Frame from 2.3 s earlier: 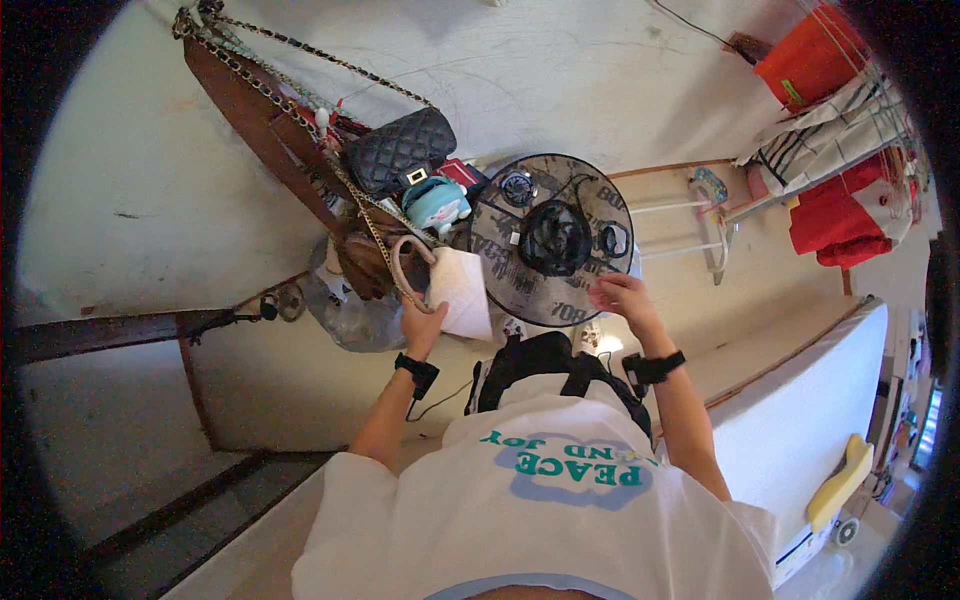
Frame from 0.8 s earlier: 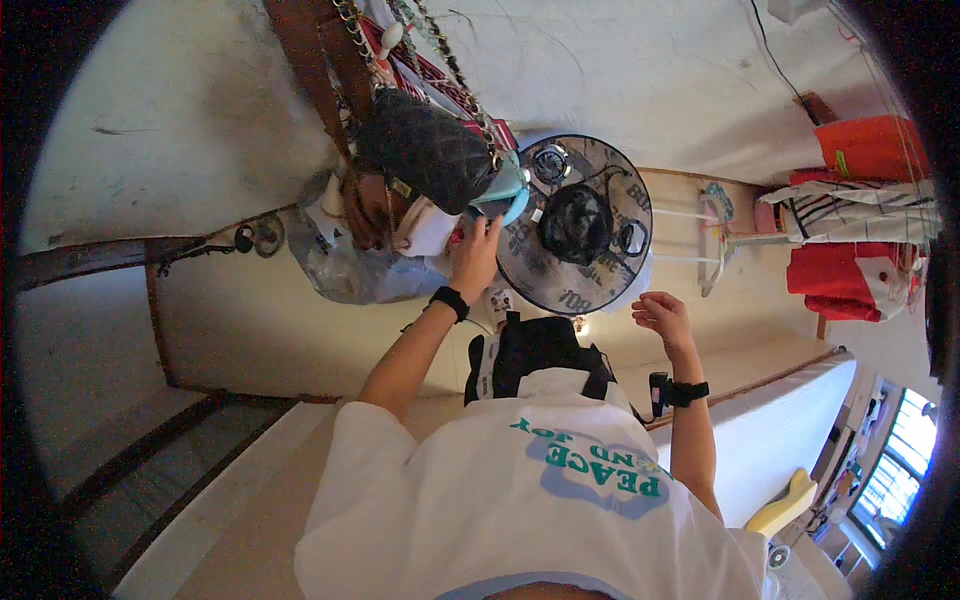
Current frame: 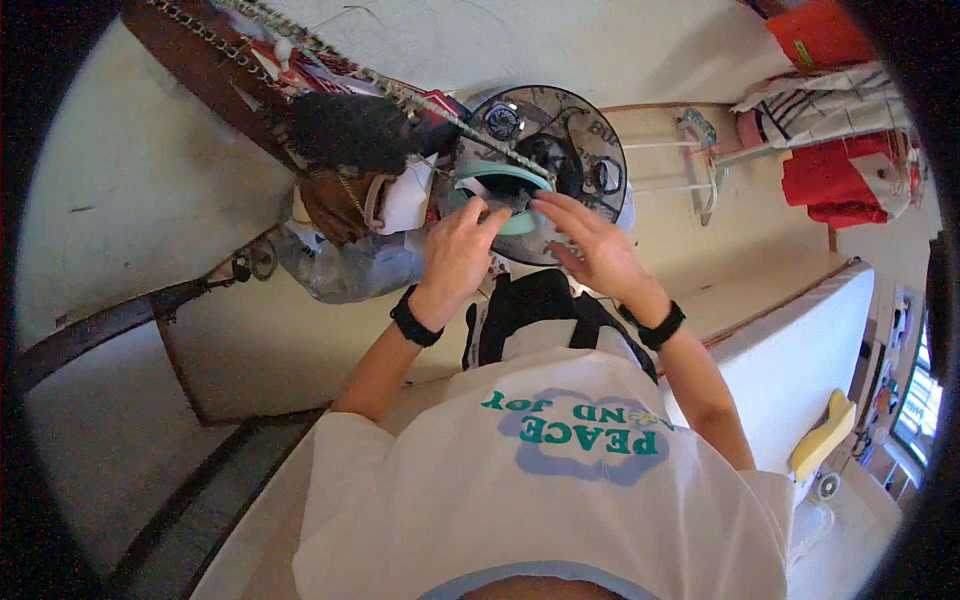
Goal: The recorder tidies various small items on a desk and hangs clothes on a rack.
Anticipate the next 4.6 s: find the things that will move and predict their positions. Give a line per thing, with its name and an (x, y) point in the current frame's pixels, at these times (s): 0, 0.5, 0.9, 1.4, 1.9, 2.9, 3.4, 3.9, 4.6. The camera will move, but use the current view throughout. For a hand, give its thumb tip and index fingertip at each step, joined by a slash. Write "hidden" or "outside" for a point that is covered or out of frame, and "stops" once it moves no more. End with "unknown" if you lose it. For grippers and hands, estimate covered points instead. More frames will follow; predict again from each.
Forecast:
teal purse with chain strap: (499, 198) (524, 242) (542, 242) (553, 252) (557, 235) (441, 141) (453, 135) (488, 108) (488, 108)
left hand: (482, 234)/(504, 210) (519, 276)/(536, 244) (510, 282)/(516, 272) (516, 285)/(518, 280) (515, 254)/(495, 244) (433, 172)/(432, 146) (468, 166)/(453, 134) (701, 216)/(701, 221) (809, 201)/(828, 199)
right hand: (565, 242)/(545, 203) (570, 266)/(563, 251) (589, 281)/(582, 264) (593, 283)/(592, 260) (601, 271)/(600, 239) (662, 302)/(654, 280) (717, 307)/(711, 287) (805, 319)/(796, 314) unknown

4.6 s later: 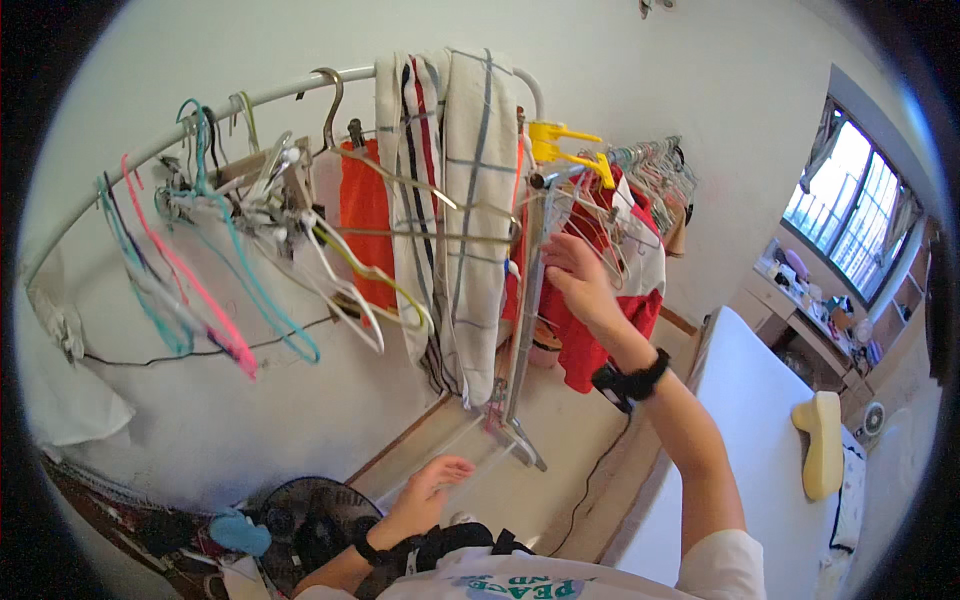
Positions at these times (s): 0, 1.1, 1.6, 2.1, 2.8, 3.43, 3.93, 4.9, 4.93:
orange shorts: (365, 222) (490, 201) (464, 190) (422, 302) (383, 372) (378, 358) (377, 354) (424, 416) (417, 415)
left hand: (442, 489)/(465, 463) (517, 246)/(465, 214) (479, 193)/(465, 191) (422, 264)/(423, 253) (377, 321)/(373, 302) (338, 340)/(374, 314) unknown
right hand: (550, 267)/(552, 237) (514, 112)/(523, 107) (488, 126)/(501, 123) (493, 86)/(513, 116) (413, 175)/(396, 169) (417, 160)/(407, 169) (429, 164)/(406, 175) (444, 190)/(430, 195) (447, 198)/(435, 204)

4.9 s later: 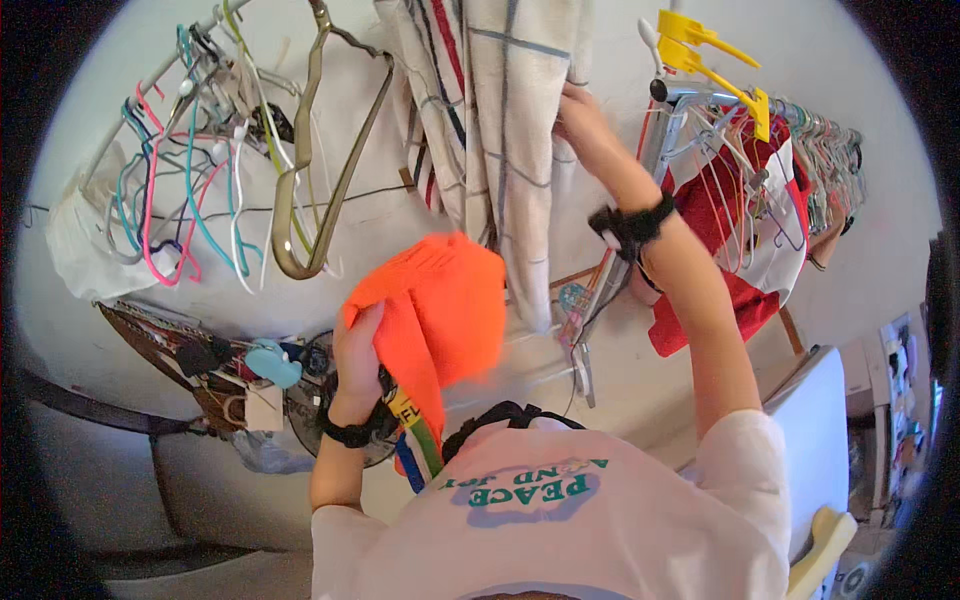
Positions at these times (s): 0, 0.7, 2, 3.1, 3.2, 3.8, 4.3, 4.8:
orange shorts: (432, 322) (682, 283) (741, 339) (735, 292) (734, 291) (737, 327) (718, 318) (618, 424)
left hand: (380, 298)/(388, 275) (634, 305)/(649, 227) (678, 224)/(700, 225) (715, 195)/(688, 181) (715, 191)/(687, 179) (763, 272)/(756, 203) (744, 263)/(742, 195) (583, 447)/(597, 363)
right hand: (539, 84)/(529, 88) (727, 259)/(707, 239) (809, 350)/(795, 306) (810, 259)/(820, 264) (808, 255)/(817, 259) (803, 225)/(764, 213) (774, 312)/(794, 240) (684, 479)/(666, 456)

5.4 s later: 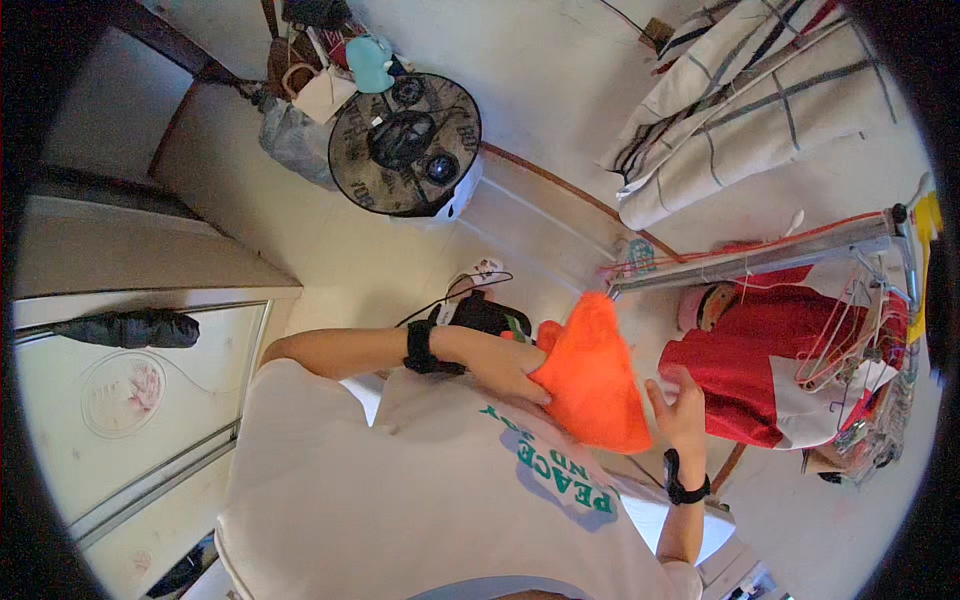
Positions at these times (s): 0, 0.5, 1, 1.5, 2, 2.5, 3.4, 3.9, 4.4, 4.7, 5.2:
orange shorts: (593, 378) (507, 335) (418, 270) (406, 249) (420, 238) (464, 180) (323, 102) (323, 102) (323, 102) hidden hidden
round black mesh hat: (403, 144) (403, 144) (409, 154) (414, 149) (412, 92) (327, 158) (214, 241) (299, 182) (403, 145) (408, 148) (399, 148)
left hand: (545, 404)/(553, 399) (485, 267)/(498, 273) (376, 227)/(379, 214) (361, 149)/(372, 150) (338, 72)/(351, 71) (228, 159)/(243, 152) (171, 285)/(178, 282) (230, 201)/(242, 191) (333, 141)/(340, 137) (344, 126)/(346, 133) (343, 140)/(337, 141)
right hand: (648, 393)/(657, 366) (531, 370)/(522, 351) (457, 297)/(460, 292) (445, 271)/(451, 269) (454, 257)/(457, 245) (508, 199)/(513, 190) (386, 113)/(391, 116) (401, 175)/(404, 189) (506, 245)/(502, 247) (530, 316)/(523, 311) (531, 328)/(526, 321)

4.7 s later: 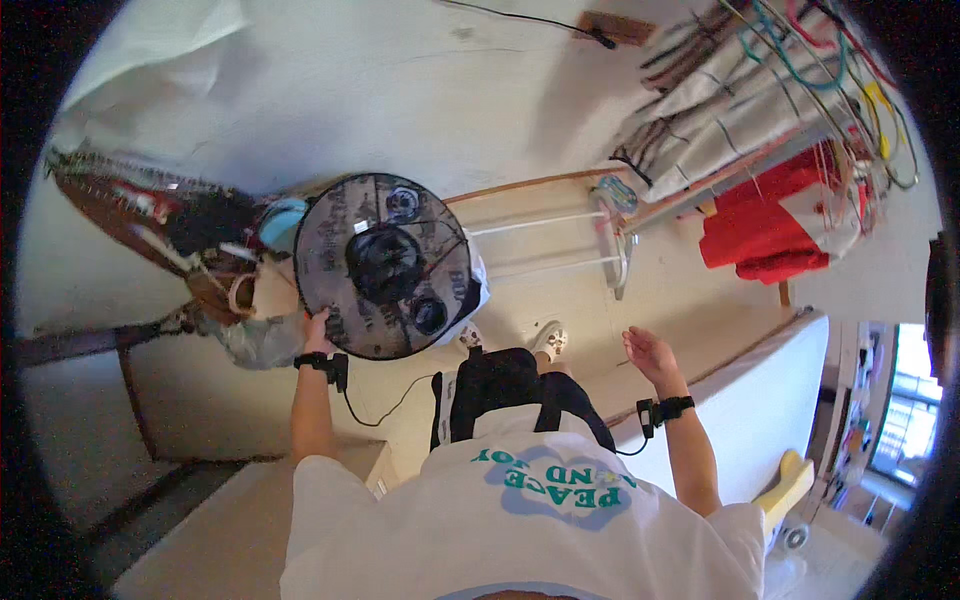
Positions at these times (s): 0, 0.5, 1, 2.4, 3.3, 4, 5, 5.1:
left hand: (330, 299)/(332, 302) (334, 311)/(324, 314) (334, 294)/(320, 310) (752, 234)/(747, 242) (828, 265)/(823, 259) (868, 284)/(867, 284) (864, 347)/(864, 340) (862, 341)/(862, 331)
right hand: (639, 325)/(628, 325) (646, 332)/(636, 330) (658, 353)/(647, 350) (761, 376)/(755, 373) (829, 312)/(828, 308) (849, 321)/(848, 319) (853, 388)/(850, 390) (850, 395)/(848, 397)

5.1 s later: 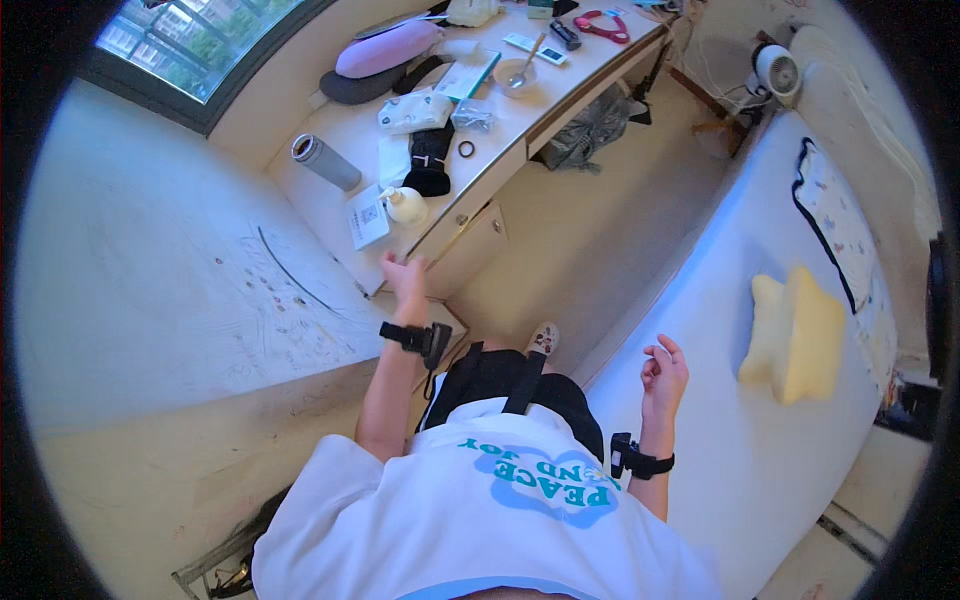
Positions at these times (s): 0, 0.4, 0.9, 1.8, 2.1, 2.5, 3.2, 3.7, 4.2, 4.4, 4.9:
white hinged tin box: (367, 217) (369, 220) (367, 222) (406, 95) (658, 88) (749, 112) (753, 52) (716, 12) (725, 5) (726, 10) (720, 38)
left hand: (423, 250)/(389, 246) (393, 233)/(339, 246) (390, 235)/(343, 243) (436, 137)/(363, 122) (648, 126)/(615, 73) (724, 139)/(713, 96) (735, 73)/(734, 55) (716, 38)/(692, 6) (736, 33)/(716, 6) (742, 39)/(709, 15) (741, 67)/(703, 50)
right hand: (654, 343)/(656, 332) (658, 293)/(658, 284) (626, 225)/(624, 218) (641, 160)/(639, 154) (723, 141)/(733, 112) (756, 156)/(761, 124) (755, 74)/(757, 66) (726, 15)/(727, 13) outside outside (686, 27)/(689, 36)

